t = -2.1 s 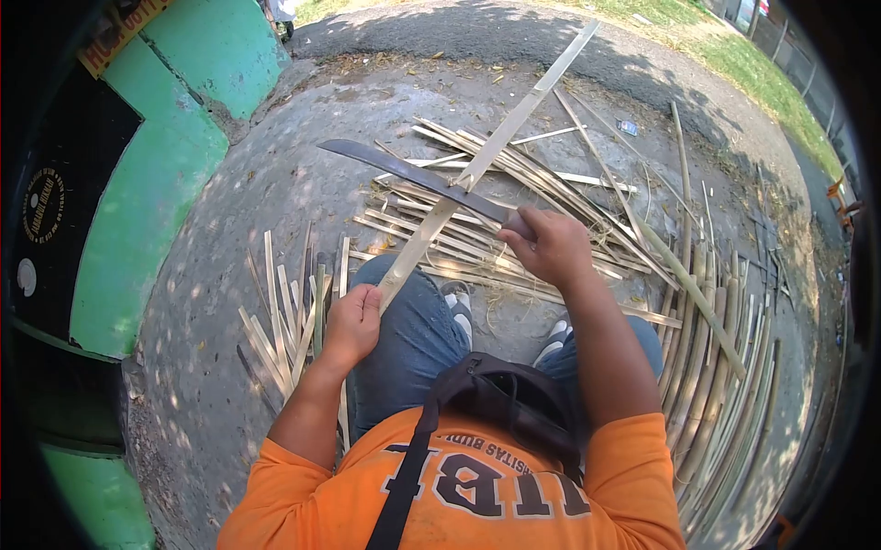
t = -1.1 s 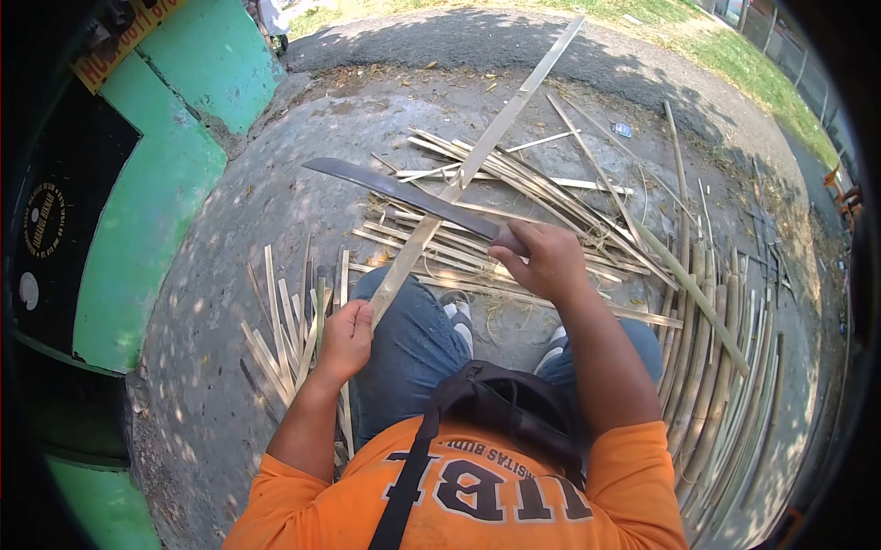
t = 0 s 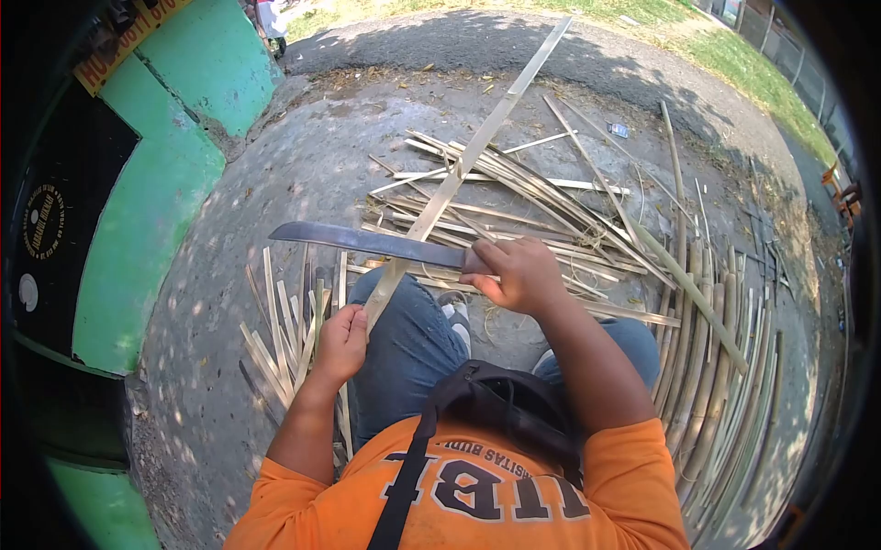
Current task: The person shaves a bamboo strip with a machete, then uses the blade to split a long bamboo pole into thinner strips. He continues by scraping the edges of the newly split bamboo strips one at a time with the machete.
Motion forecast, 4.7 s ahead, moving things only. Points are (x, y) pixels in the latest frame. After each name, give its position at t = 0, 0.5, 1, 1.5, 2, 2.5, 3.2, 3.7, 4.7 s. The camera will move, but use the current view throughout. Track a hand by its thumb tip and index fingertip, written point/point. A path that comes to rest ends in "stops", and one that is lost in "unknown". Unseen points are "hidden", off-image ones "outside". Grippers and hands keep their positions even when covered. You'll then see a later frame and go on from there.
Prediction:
machete: (385, 245) (385, 241) (407, 214) (417, 202) (537, 131) (367, 263) (390, 240) (400, 217) (390, 227)
wide flat bamboo strip: (460, 170) (462, 176) (456, 183) (456, 192) (448, 209) (446, 188) (449, 184) (454, 195) (454, 190)
left hand: (363, 313)/(370, 318) (360, 316)/(367, 322) (356, 323)/(360, 335) (353, 328)/(358, 338) (327, 348)/(332, 357) (338, 333)/(341, 340) (341, 333)/(343, 336) (342, 344)/(344, 346) (343, 349)/(345, 359)
right hand: (473, 272)/(486, 245) (471, 276)/(485, 249) (485, 260)/(498, 232) (489, 251)/(503, 227) (548, 195)/(564, 214) (463, 293)/(490, 273) (479, 271)/(508, 255) (485, 261)/(514, 248) (483, 265)/(511, 251)

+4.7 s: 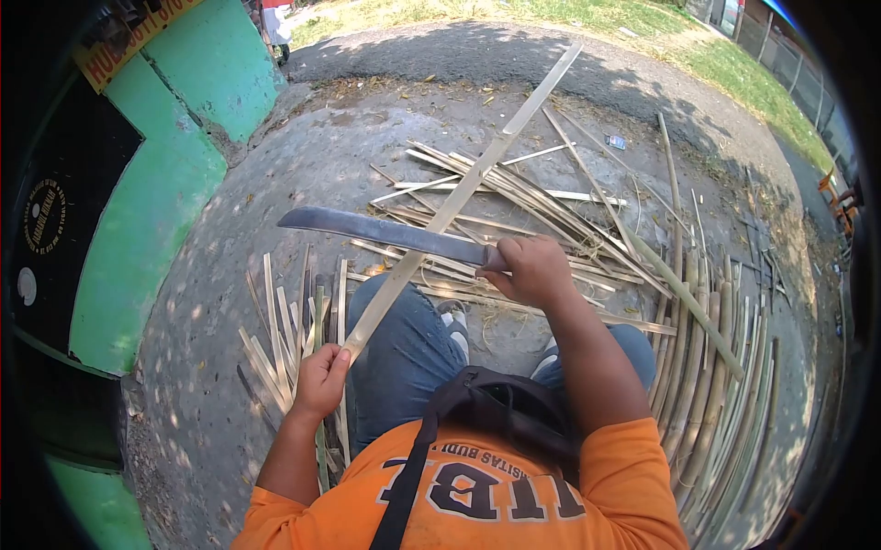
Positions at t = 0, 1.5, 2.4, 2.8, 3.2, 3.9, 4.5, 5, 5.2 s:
machete: (394, 234) (543, 133) (523, 126) (628, 95) (612, 174) (552, 230) (546, 232) stops
wide flat bamboo strip: (454, 201) (342, 244) (288, 358) (275, 323) stops
left hand: (345, 353)/(347, 362) (292, 380)/(290, 385) (325, 464)/(328, 472) (334, 387)/(334, 389) (364, 291)/(361, 292) (407, 287)/(405, 272) (404, 288)/(402, 277) (430, 272)/(433, 255) (430, 269)/(430, 254)
right hand: (483, 272)/(510, 258) (556, 205)/(566, 227) (552, 213)/(562, 236) (645, 200)/(639, 217) (638, 236)/(641, 259) (588, 259)/(608, 274) (579, 259)/(600, 270) stops

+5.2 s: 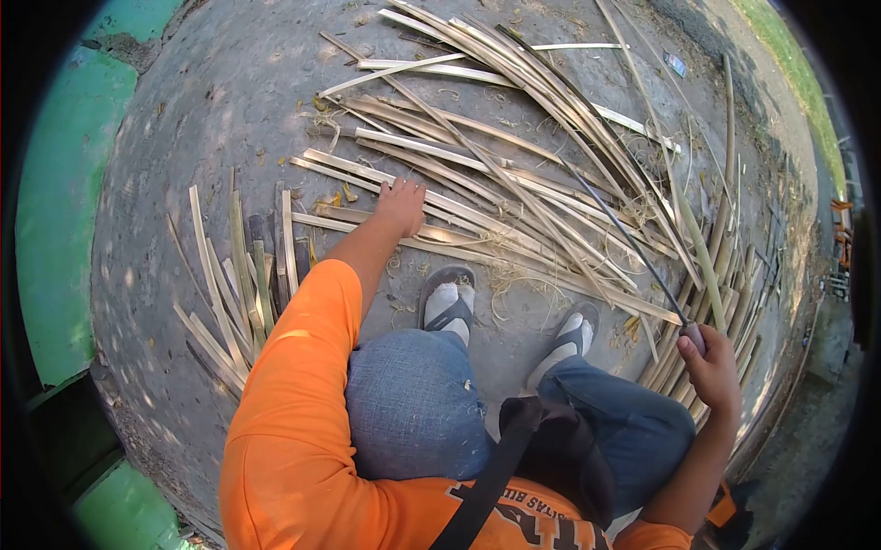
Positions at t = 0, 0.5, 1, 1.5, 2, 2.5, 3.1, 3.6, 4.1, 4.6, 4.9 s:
machete: (637, 250) (632, 251) (644, 258) (705, 299) (736, 321) (782, 288) hidden (524, 493) (472, 457) (507, 380) (422, 445)
narrow bamboo strip: (438, 201) (434, 221) (429, 208) (384, 181) (148, 258) (341, 153) (525, 284) (546, 265) (528, 241) (549, 263) (553, 268)
left hand: (418, 213)/(418, 185) (409, 214)/(404, 203) (399, 202)/(400, 185) (308, 160)/(301, 150) (42, 334)/(32, 326) (299, 469)/(309, 467) (429, 529)/(413, 513) (479, 490)/(452, 481) (464, 469)/(435, 469) (472, 479)/(437, 472) (474, 477)/(439, 469)
right hand: (678, 338)/(691, 354) (674, 336)/(686, 350) (683, 343)/(694, 352) (706, 352)/(711, 357) (722, 384)/(717, 368) (746, 377)/(730, 365) (783, 415)/(755, 380) (616, 487)/(653, 460) (596, 465)/(639, 440) (607, 428)/(646, 410) (580, 446)/(611, 431)

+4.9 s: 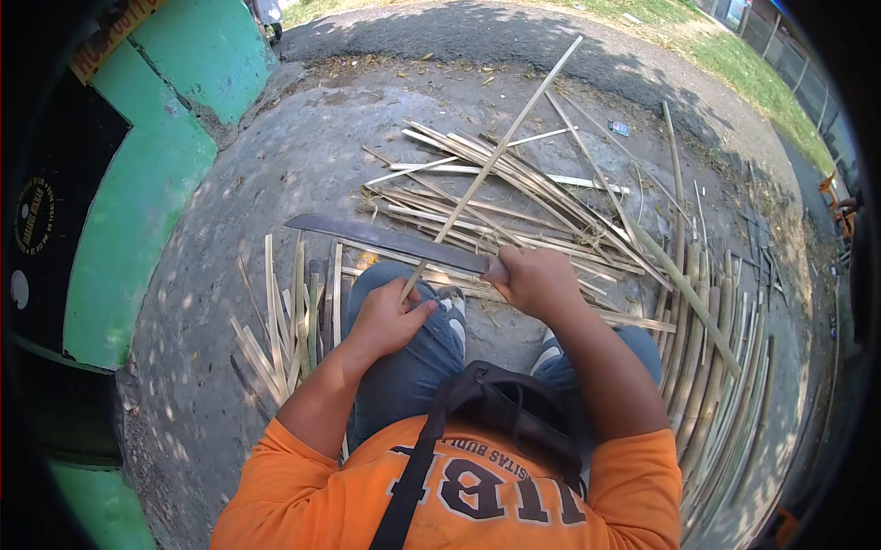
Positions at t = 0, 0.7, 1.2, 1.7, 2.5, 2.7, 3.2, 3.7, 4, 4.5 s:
machete: (399, 243) (408, 217) (405, 222) (410, 217) (408, 221) (416, 208) (427, 196) (415, 219) (479, 156) (492, 139)
narrow bamboo strip: (465, 201) (463, 200) (464, 201) (466, 203) (471, 205) (471, 206) (476, 206) (477, 207) (485, 211) (486, 206)
right hand: (494, 274)/(513, 265) (505, 258)/(517, 256) (502, 251)/(517, 251) (506, 250)/(519, 250) (508, 252)/(519, 257) (513, 241)/(525, 247) (519, 238)/(530, 240) (515, 245)/(525, 247) (547, 225)/(555, 227) (549, 216)/(555, 217)

